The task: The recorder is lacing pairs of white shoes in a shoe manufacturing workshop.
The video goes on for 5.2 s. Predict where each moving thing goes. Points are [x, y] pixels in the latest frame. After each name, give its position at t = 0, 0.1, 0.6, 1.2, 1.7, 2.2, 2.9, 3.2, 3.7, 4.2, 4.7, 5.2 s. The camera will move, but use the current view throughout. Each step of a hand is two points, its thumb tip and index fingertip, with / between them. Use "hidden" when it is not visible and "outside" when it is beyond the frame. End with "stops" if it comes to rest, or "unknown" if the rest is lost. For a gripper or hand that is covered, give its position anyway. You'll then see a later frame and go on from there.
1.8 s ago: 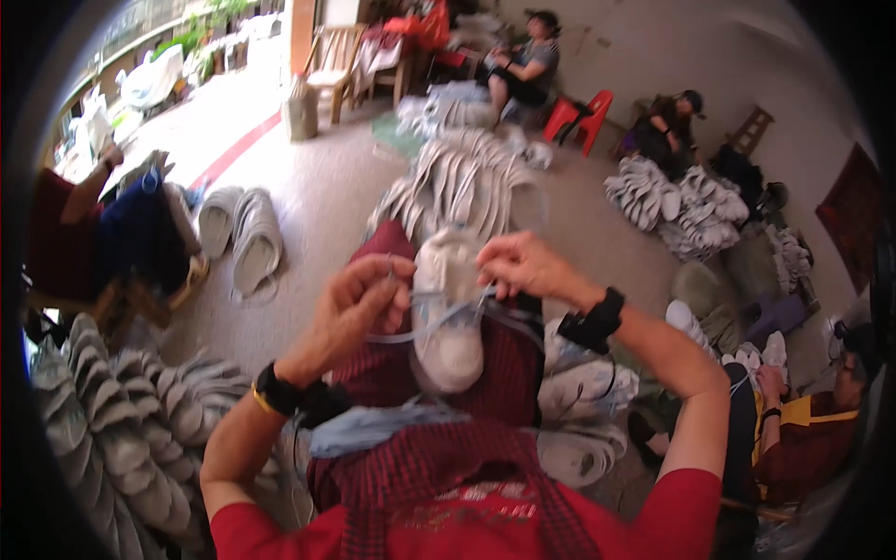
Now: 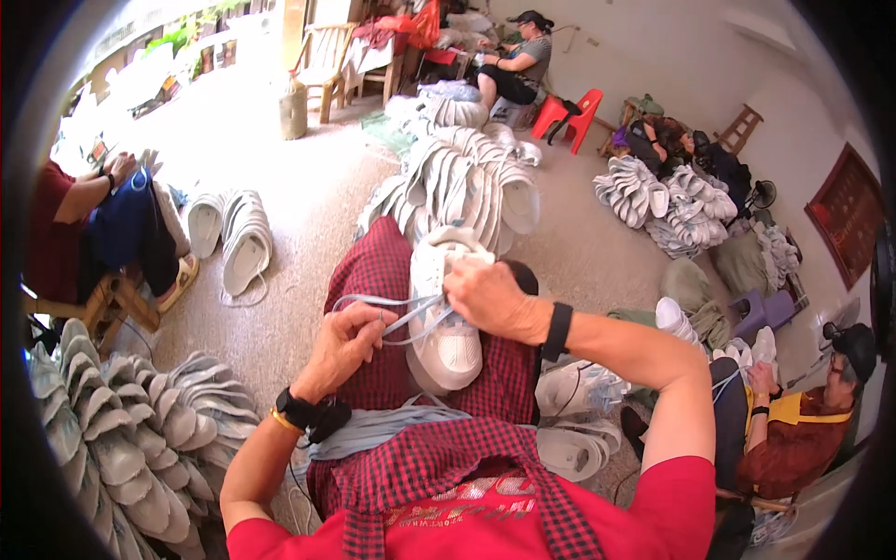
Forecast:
light blue shoelace: [424, 311] [421, 311] [444, 307] [452, 310] [455, 310] [443, 310] [446, 312] [448, 314] [454, 313] [456, 308] [462, 303] [453, 305]
left hand: [382, 322]/[393, 321] [381, 326]/[391, 324] [402, 329]/[404, 328] [443, 298]/[442, 288] [430, 284]/[432, 283] [434, 293]/[430, 287] [442, 296]/[436, 294] [435, 299]/[431, 294] [444, 295]/[437, 287] [442, 289]/[433, 282] [380, 306]/[378, 301] [429, 316]/[427, 296]
right hand: [455, 299]/[456, 286] [451, 296]/[453, 282] [298, 162]/[302, 175] [464, 280]/[457, 251] [460, 284]/[451, 243] [457, 289]/[450, 249] [462, 293]/[451, 253] [463, 292]/[450, 253] [473, 292]/[461, 253] [493, 274]/[476, 261] [659, 280]/[659, 270] [488, 293]/[496, 289]

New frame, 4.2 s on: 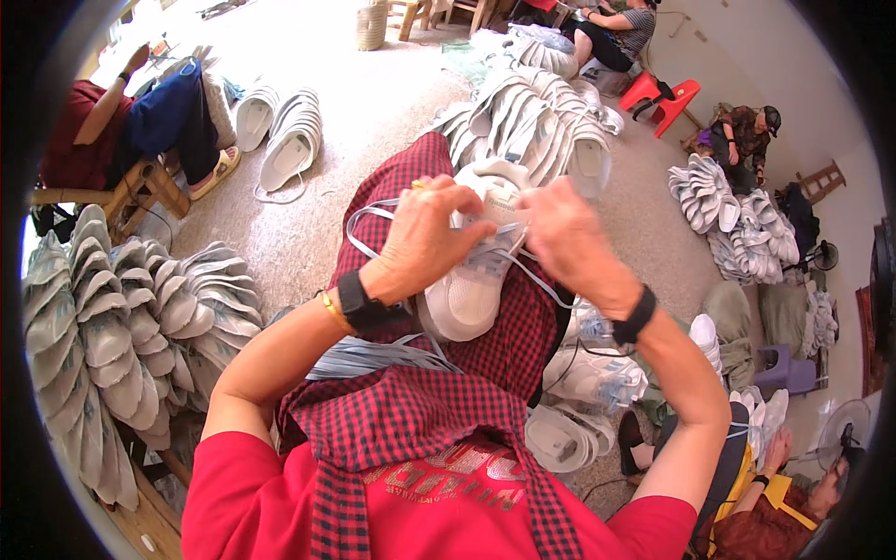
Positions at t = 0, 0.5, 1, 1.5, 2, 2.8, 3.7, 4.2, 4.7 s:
white sneaker: [473, 256] [479, 253] [477, 253] [473, 250] [473, 250] [469, 256] [498, 248] [498, 248] [473, 251]
light blue shoelace: [489, 249] [499, 246] [486, 245] [486, 240] [488, 242] [488, 247] [506, 240] [506, 240] [483, 244]
left hand: [478, 223]/[470, 214] [401, 224]/[401, 218] [456, 250]/[459, 227] unknown
right hand: [541, 224]/[525, 204] [710, 295]/[713, 285] [529, 243]/[540, 241] [563, 247]/[576, 250] [561, 240]/[569, 251] [518, 206]/[524, 193] [712, 394]/[721, 389] [732, 375]/[738, 368] [527, 234]/[541, 237]

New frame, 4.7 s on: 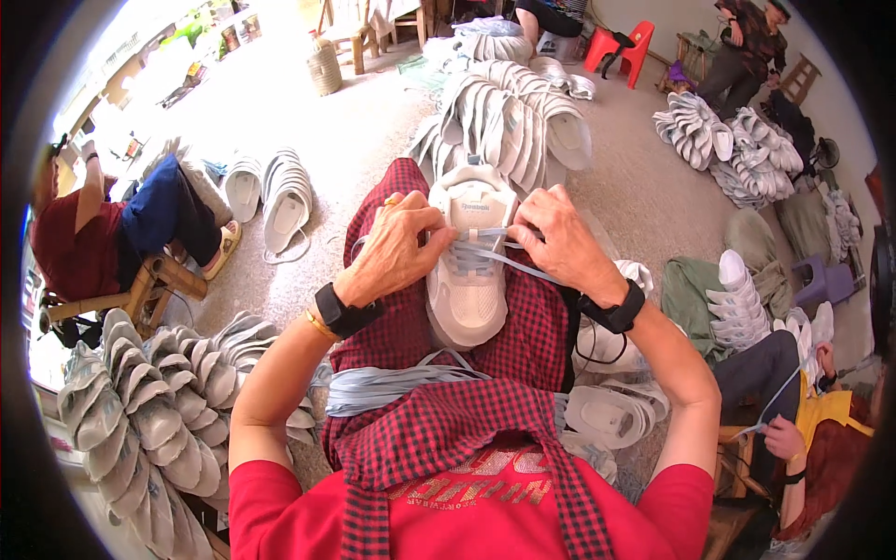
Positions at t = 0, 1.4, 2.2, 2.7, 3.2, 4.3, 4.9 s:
left hand: [446, 232]/[434, 232] [408, 233]/[415, 220] [407, 225]/[399, 227] [419, 229]/[420, 216] [437, 232]/[427, 228] [432, 239]/[432, 227] [448, 245]/[446, 224]
right hand: [512, 228]/[527, 225] [522, 259]/[520, 249] [513, 249]/[503, 230] [508, 242]/[499, 220] [496, 243]/[495, 223] [493, 184]/[489, 189] [510, 233]/[510, 227]

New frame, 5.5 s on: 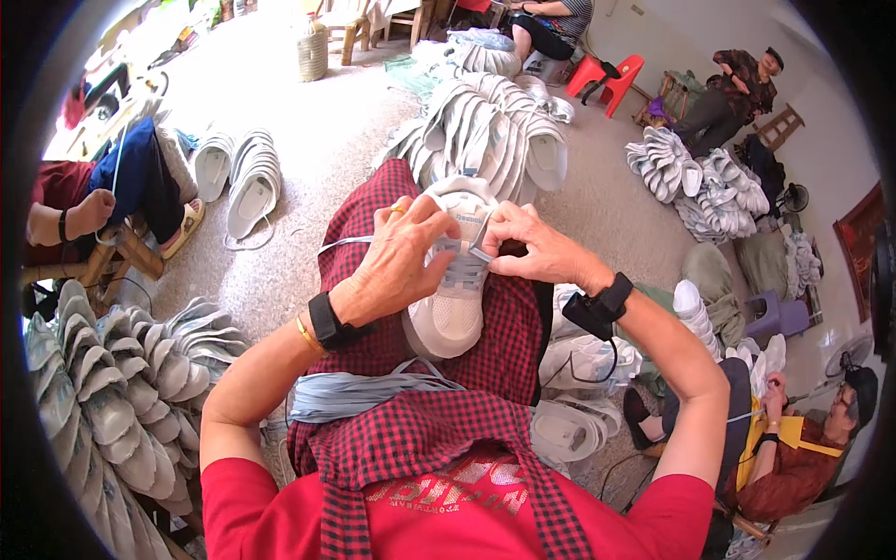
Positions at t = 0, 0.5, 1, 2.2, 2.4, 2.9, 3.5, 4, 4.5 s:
left hand: [442, 254]/[446, 236] [449, 268]/[458, 254] [456, 232]/[468, 230] [363, 242]/[389, 227] [367, 219]/[385, 204] [424, 234]/[414, 233] [427, 244]/[412, 244] [425, 249]/[420, 228] [291, 201]/[300, 199]
right hand: [495, 271]/[497, 257] [504, 251]/[483, 237] [489, 246]/[475, 248] [481, 243]/[494, 244] [502, 234]/[494, 218] [499, 237]/[498, 214] [507, 262]/[515, 267] [521, 256]/[526, 241] [589, 272]/[590, 267]

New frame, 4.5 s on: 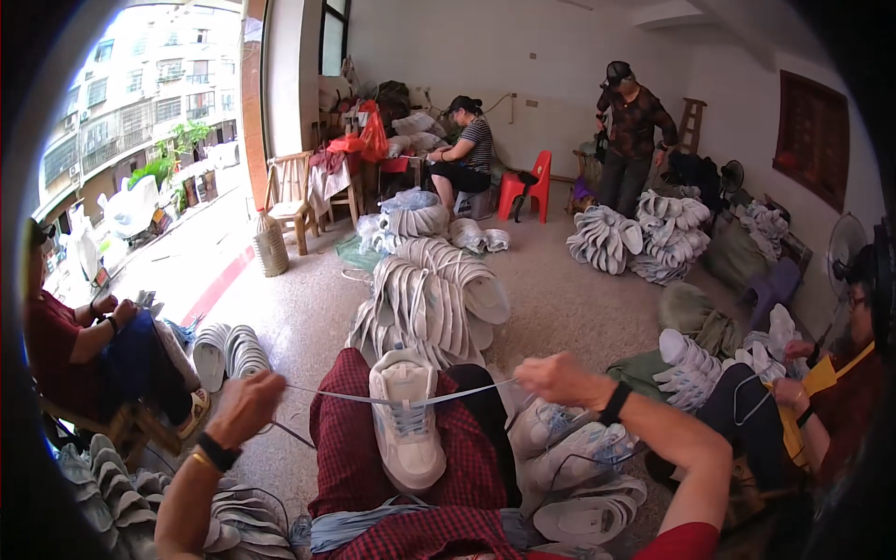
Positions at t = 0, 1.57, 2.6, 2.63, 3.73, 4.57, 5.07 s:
left hand: [274, 392]/[280, 390] [194, 350]/[192, 329] [368, 398]/[370, 399] [368, 400]/[369, 401] [372, 407]/[386, 388] [382, 396]/[379, 391] [407, 362]/[401, 361]
right hand: [524, 383]/[525, 379] [479, 354]/[480, 353] [438, 399]/[444, 392] [436, 399]/[442, 392] [441, 402]/[435, 375] [433, 391]/[436, 390] [418, 371]/[422, 370]

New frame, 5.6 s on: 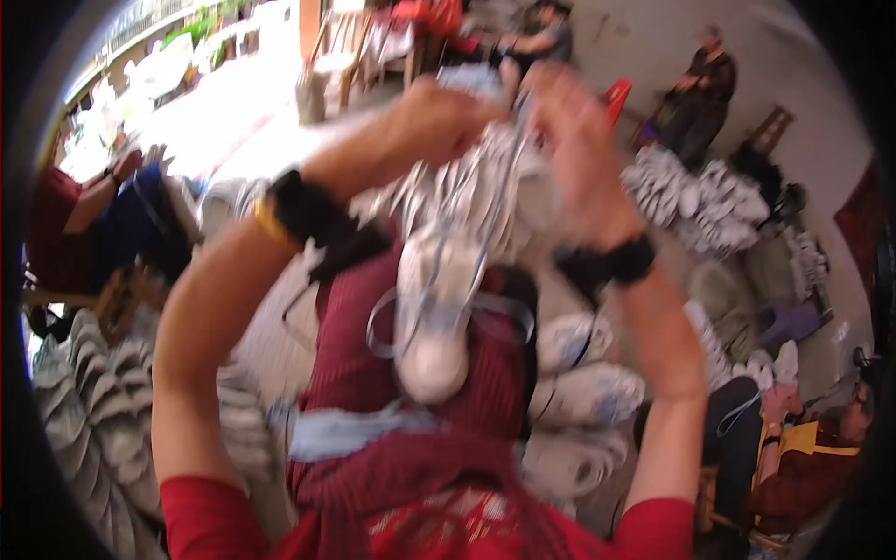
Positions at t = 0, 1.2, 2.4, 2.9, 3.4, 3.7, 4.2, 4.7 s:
light blue shoelace: [441, 287] [447, 303] [447, 298] [446, 296] [451, 296] [461, 309] [447, 306] [441, 305]
left hand: [502, 127]/[516, 124] [261, 211]/[274, 209] [410, 276]/[405, 270] [391, 273]/[383, 264] [217, 207]/[223, 203] [132, 192]/[134, 185] [273, 217]/[281, 203] [401, 273]/[406, 264]
right hand: [548, 89]/[531, 101] [613, 263]/[597, 269] [494, 281]/[501, 271] [514, 284]/[514, 280] [679, 269]/[674, 259] [758, 268]/[755, 258] [539, 290]/[539, 283] [494, 288]/[497, 285]

